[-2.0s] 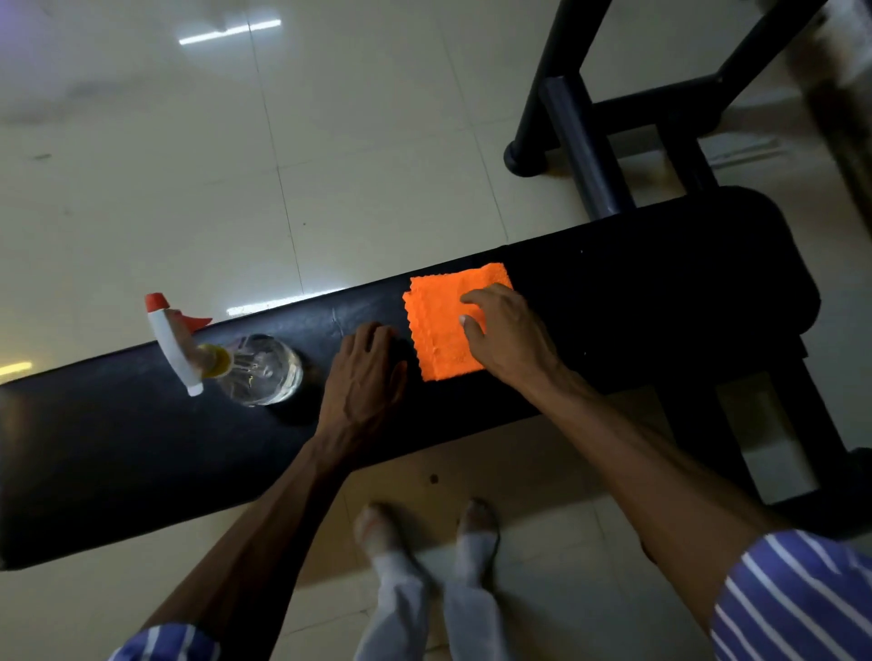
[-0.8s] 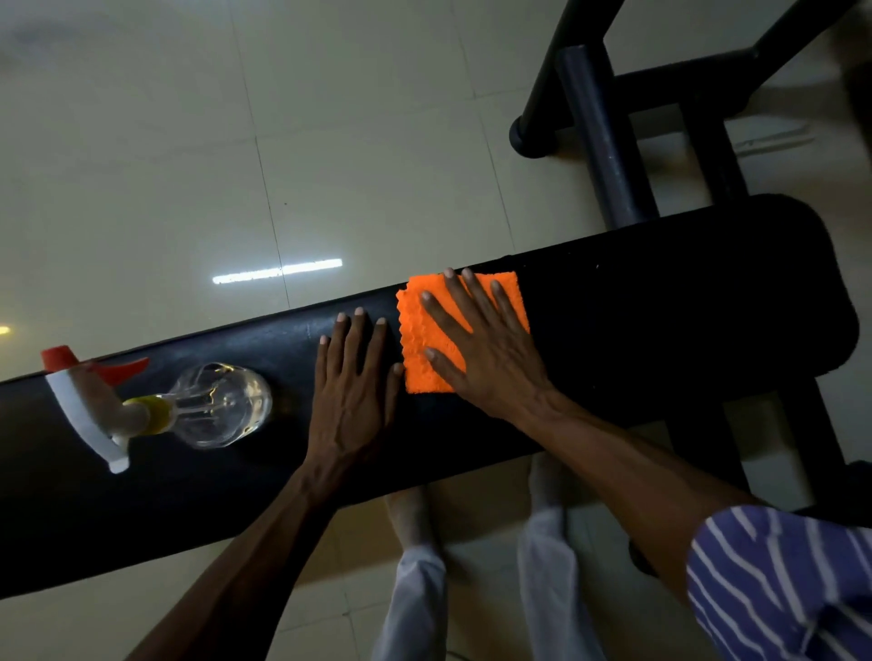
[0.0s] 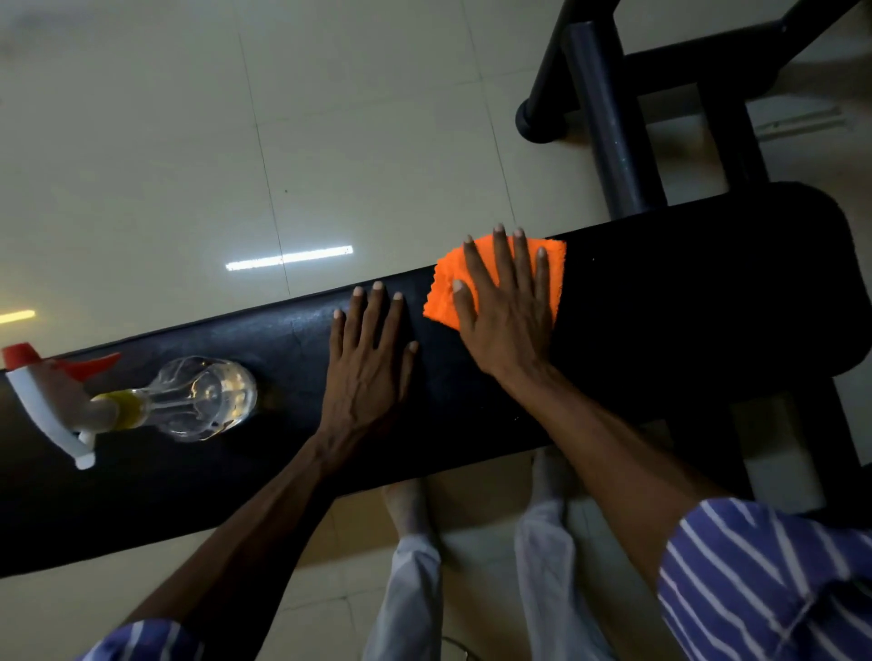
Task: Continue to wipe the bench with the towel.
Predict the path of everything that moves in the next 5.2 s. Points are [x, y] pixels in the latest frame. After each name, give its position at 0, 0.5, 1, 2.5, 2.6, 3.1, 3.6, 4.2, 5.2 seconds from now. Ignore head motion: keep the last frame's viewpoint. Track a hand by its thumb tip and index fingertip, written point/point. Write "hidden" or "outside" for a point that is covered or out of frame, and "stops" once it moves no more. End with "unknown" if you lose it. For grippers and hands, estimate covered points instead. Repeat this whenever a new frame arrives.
orange towel: [495, 284] [532, 290] [572, 283] [727, 252] [726, 252] [770, 229] [820, 275] [846, 281] [837, 312]
left hand: [408, 342]/[393, 295] [441, 323]/[428, 276] [494, 306]/[477, 261] [648, 271]/[635, 226] [653, 272]/[636, 228] [669, 278]/[664, 229] [734, 274]/[735, 224] [770, 266]/[777, 217] [756, 274]/[768, 225]
right hand: [464, 280]/[475, 238] [505, 294]/[516, 246] [543, 298]/[551, 246] [708, 270]/[751, 214] [700, 266]/[731, 209] [735, 232]/[748, 185] [794, 289]/[822, 245] [830, 285]/[861, 249] [811, 320]/[837, 276]

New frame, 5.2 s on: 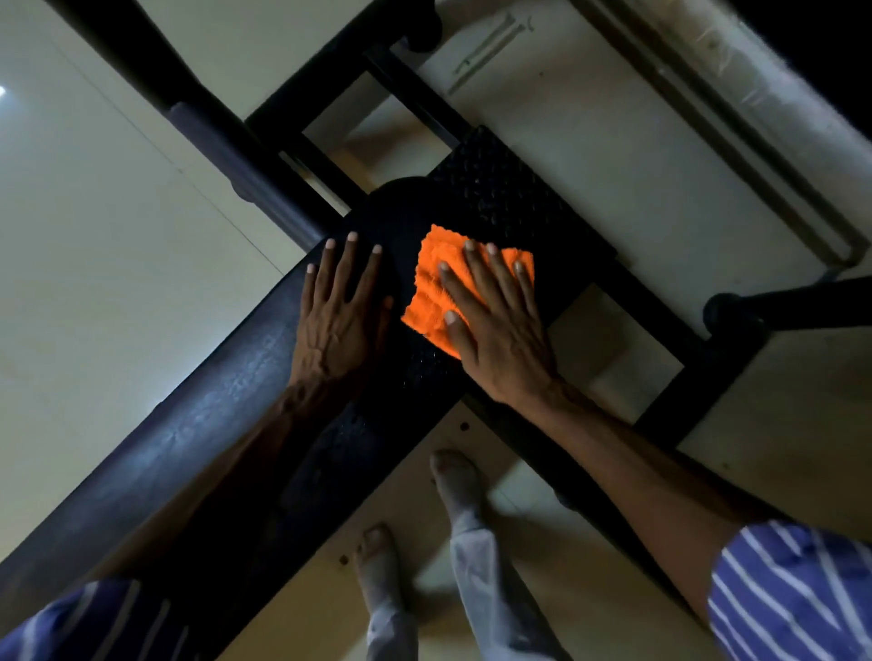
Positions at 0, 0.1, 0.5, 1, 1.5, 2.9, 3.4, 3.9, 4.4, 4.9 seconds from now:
orange towel: [467, 290] [478, 272] [468, 312] [440, 356] [427, 367] [332, 455] [316, 426] [318, 470] [275, 474] [209, 549]
left hand: [385, 296]/[369, 246] [380, 300]/[368, 250] [369, 332]/[362, 280] [357, 352]/[356, 300] [331, 379]/[327, 327] [291, 570]/[215, 516] [284, 575]/[205, 524] [262, 602]/[176, 554] [223, 645]/[125, 606] outside/[91, 645]
right hand: [452, 309]/[448, 259] [470, 282]/[479, 236] [454, 317]/[463, 269] [426, 361]/[450, 319] [408, 372]/[426, 323] [321, 479]/[292, 430] [289, 466]/[272, 399] [292, 498]/[269, 441] [240, 496]/[234, 439] [179, 583]/[161, 530]

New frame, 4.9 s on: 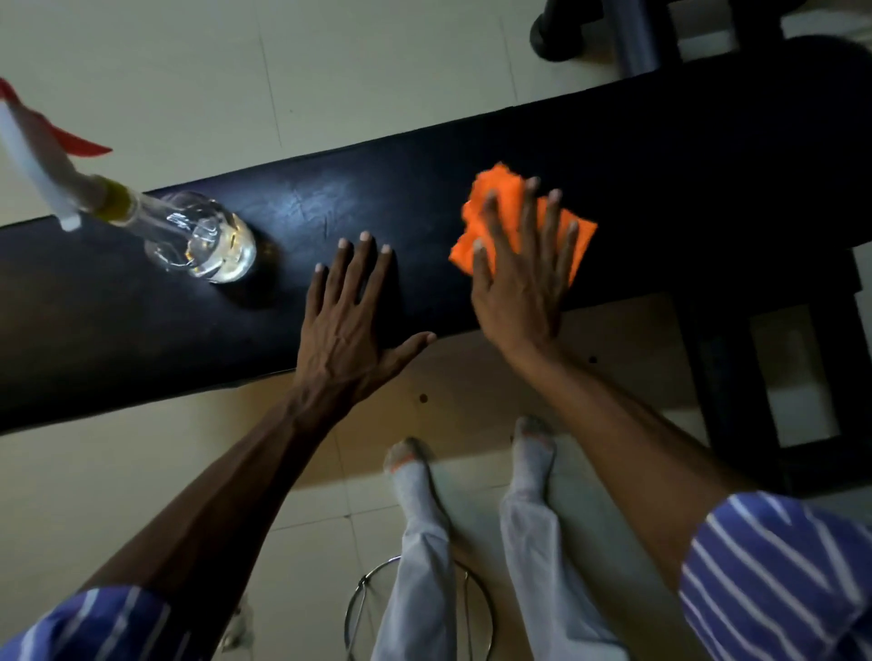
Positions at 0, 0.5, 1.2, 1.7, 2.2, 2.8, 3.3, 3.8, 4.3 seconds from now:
orange towel: [520, 232] [429, 277] [413, 287] [357, 316] [336, 316] [300, 323] [333, 322] [162, 353] [77, 357]
left hand: [430, 330]/[380, 246] [358, 347]/[316, 268] [312, 333]/[289, 275] [279, 341]/[265, 297] [224, 344]/[210, 314] [269, 353]/[243, 326] [316, 345]/[288, 340] [161, 353]/[158, 338] [77, 333]/[89, 319]
right hand: [479, 243]/[492, 191] [395, 300]/[394, 246] [391, 290]/[395, 238] [341, 348]/[341, 282] [333, 357]/[310, 297] [306, 352]/[280, 294] [317, 239]/[309, 216] [137, 284]/[182, 183] [104, 218]/[142, 203]

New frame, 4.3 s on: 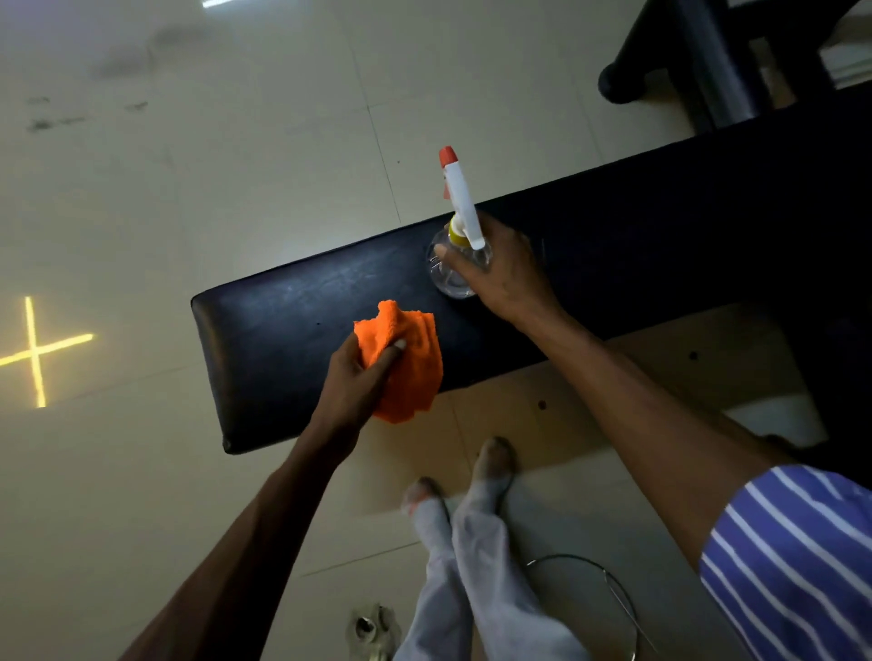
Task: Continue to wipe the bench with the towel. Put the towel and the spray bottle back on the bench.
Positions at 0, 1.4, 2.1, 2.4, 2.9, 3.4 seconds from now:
orange towel: [401, 360] outside outside outside outside outside
clear spray bottle with white and red trigger: [461, 249] outside outside outside outside outside
left hand: [402, 340]/[398, 331] outside outside outside unknown
right hand: [443, 248]/[456, 236] outside outside outside unknown

